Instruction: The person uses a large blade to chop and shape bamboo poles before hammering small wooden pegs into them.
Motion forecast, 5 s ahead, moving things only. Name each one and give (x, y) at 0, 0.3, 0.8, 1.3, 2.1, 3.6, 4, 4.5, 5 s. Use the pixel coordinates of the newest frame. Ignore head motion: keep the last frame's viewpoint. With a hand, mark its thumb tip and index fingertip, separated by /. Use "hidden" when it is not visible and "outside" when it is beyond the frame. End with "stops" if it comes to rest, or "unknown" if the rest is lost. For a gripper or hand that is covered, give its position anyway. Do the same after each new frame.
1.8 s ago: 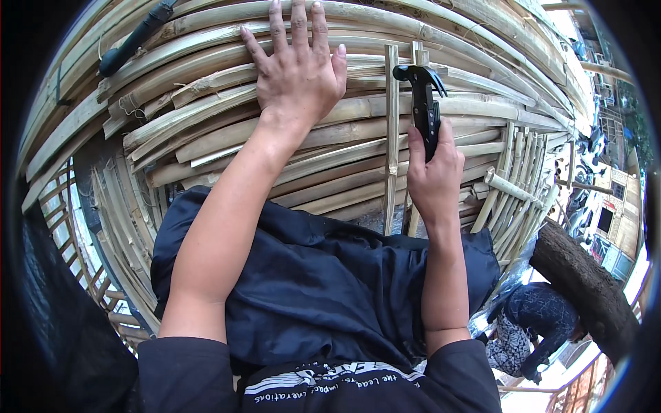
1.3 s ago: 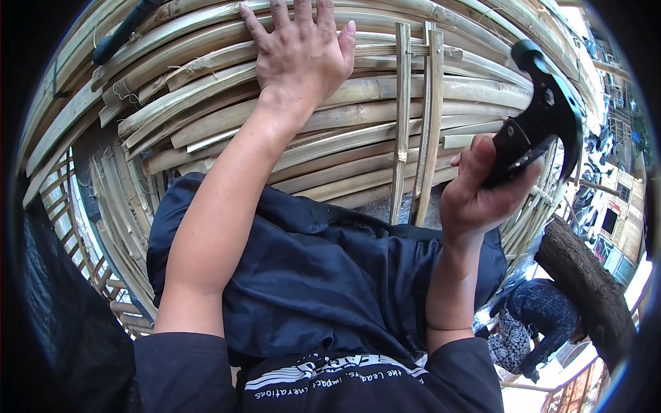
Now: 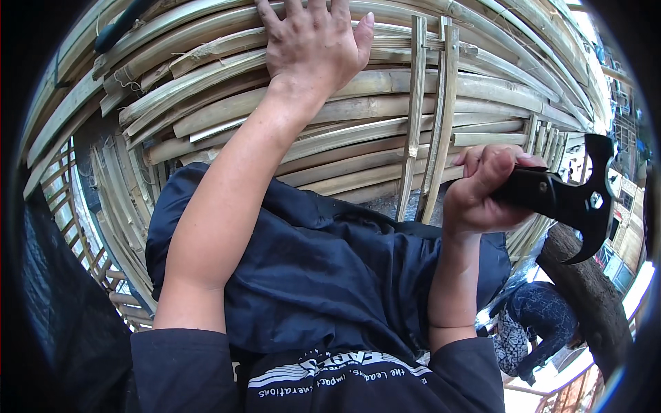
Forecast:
black claw hammer multitool: (553, 194) (569, 232) (475, 89) (513, 126) (571, 195) (566, 208) (487, 96) (561, 221) (510, 116)
left hand: (361, 15)/outside (368, 18)/outside (365, 20)/outside (372, 21)/outside (375, 23)/outside (381, 21)/outside (378, 23)/outside (380, 28)/outside (386, 34)/outside
right hand: (501, 154)/(511, 148) (522, 164)/(532, 158) (446, 120)/(459, 118) (456, 120)/(466, 120) (518, 155)/(506, 158) (506, 145)/(493, 141) (452, 116)/(458, 124) (484, 143)/(493, 140) (475, 133)/(472, 140)

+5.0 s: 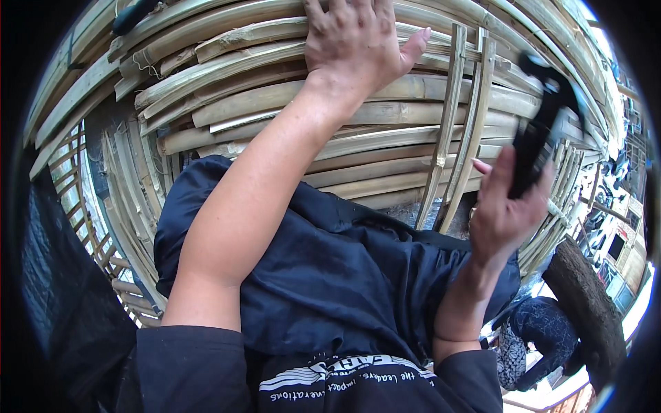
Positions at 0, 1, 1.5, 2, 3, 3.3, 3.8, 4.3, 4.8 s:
black claw hammer multitool: (541, 126) (585, 212) (484, 102) (470, 100) (460, 102) (463, 98) (456, 98) (442, 106) (461, 101)
left hand: (421, 30)/outside (421, 15)/outside (424, 22)/outside stops
right hand: (507, 139)/(502, 145) (516, 150)/(510, 144) (459, 118)/(469, 124) (457, 117)/(471, 121) (463, 128)/(473, 116) (466, 127)/(474, 115) (441, 124)/(457, 127) (441, 123)/(468, 111) (450, 123)/(477, 113)

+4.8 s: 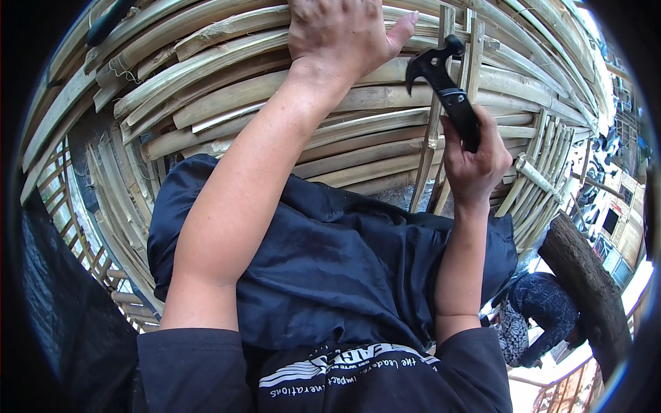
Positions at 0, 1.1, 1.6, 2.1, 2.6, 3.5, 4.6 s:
black claw hammer multitool: (448, 91) (428, 91) (435, 88) (445, 87) (495, 97) hidden (428, 379)
bamboo strip frame with two cross slats: (446, 33) (449, 32) (450, 33) (449, 30) (451, 34) (318, 292) (542, 389)
left hand: (402, 11)/outside (408, 12)/outside (405, 12)/outside (409, 13)/outside (401, 33)/(396, 12) unknown
right hand: (439, 114)/(465, 102) (425, 111)/(449, 100) (424, 112)/(450, 101) (435, 109)/(461, 101) (444, 101)/(476, 110) (520, 233)/(539, 264) (448, 309)/(456, 319)

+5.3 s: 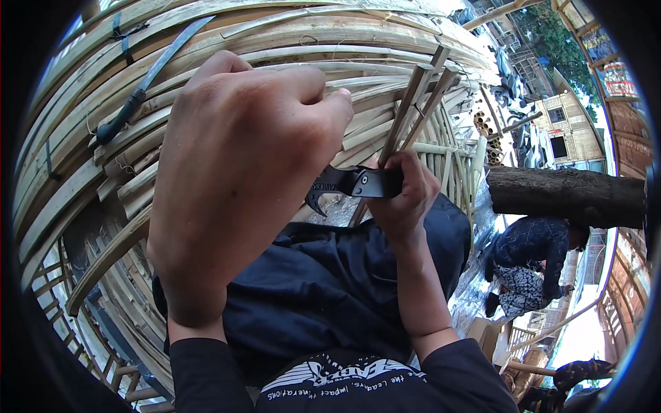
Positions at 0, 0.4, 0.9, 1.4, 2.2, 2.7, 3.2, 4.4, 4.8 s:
black claw hammer multitool: (353, 183) (301, 128) (279, 128) (280, 135) (309, 132) (306, 131) (315, 123) (321, 111) (334, 102)
bamboo strip frame with two cross slats: (415, 85) (329, 69) (292, 95) (296, 99) stops
left hand: (309, 127)/(330, 97) (270, 83)/(273, 69) (257, 106)/(258, 99) (262, 110)/(259, 105) (248, 94)/(240, 80) (247, 93)/(238, 77) (247, 93)/(239, 78) (246, 94)/(234, 78) (243, 94)/(230, 71)
right hand: (375, 163)/(390, 169) (333, 134)/(342, 129) (307, 136)/(310, 129) (307, 145)/(311, 136) (336, 128)/(334, 126) (337, 120)/(336, 122) (327, 129)/(335, 125) (323, 129)/(329, 111) (326, 125)/(336, 108)

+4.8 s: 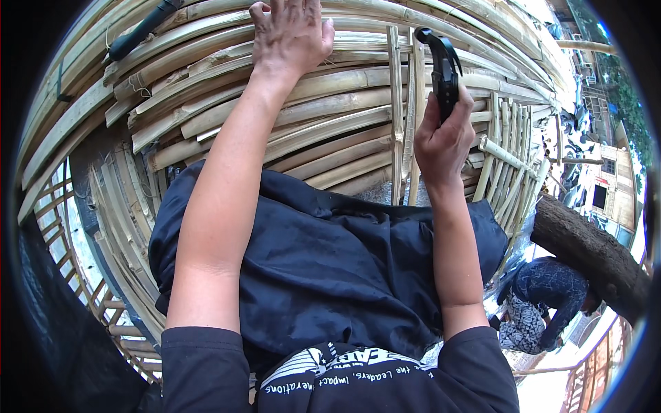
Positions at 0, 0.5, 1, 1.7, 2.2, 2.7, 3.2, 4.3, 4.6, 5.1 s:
black claw hammer multitool: (444, 70) (432, 70) (415, 78) (483, 88) (466, 80) (457, 76) (461, 77) (511, 136) (436, 82) (421, 85)
left hand: (321, 22)/outside (326, 15)/outside (327, 20)/outside (325, 16)/outside (334, 12)/outside (334, 12)/outside (338, 12)/outside (341, 10)/outside (343, 11)/outside (347, 10)/outside
right hand: (426, 93)/(444, 78) (426, 93)/(448, 77) (419, 98)/(434, 88) (435, 93)/(454, 83) (436, 88)/(450, 91) (438, 94)/(458, 97) (435, 95)/(449, 95) (447, 97)/(459, 99) (447, 98)/(460, 102) (429, 100)/(445, 97)

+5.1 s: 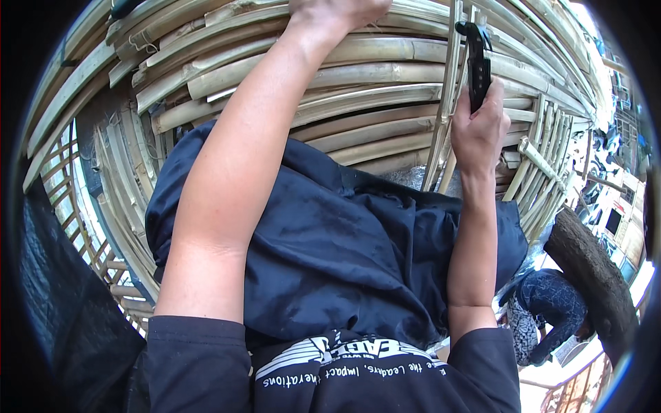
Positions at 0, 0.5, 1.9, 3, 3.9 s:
black claw hammer multitool: (478, 64) (483, 65) (576, 144) (499, 57) (526, 77)
bamboo strip frame with two cross slats: (455, 24) (455, 23) (462, 15) (457, 19) (456, 10)
right hand: (485, 83)/(502, 84) (485, 85)/(500, 86) (515, 92)/(505, 101) (489, 82)/(490, 92) (512, 78)/(509, 90)

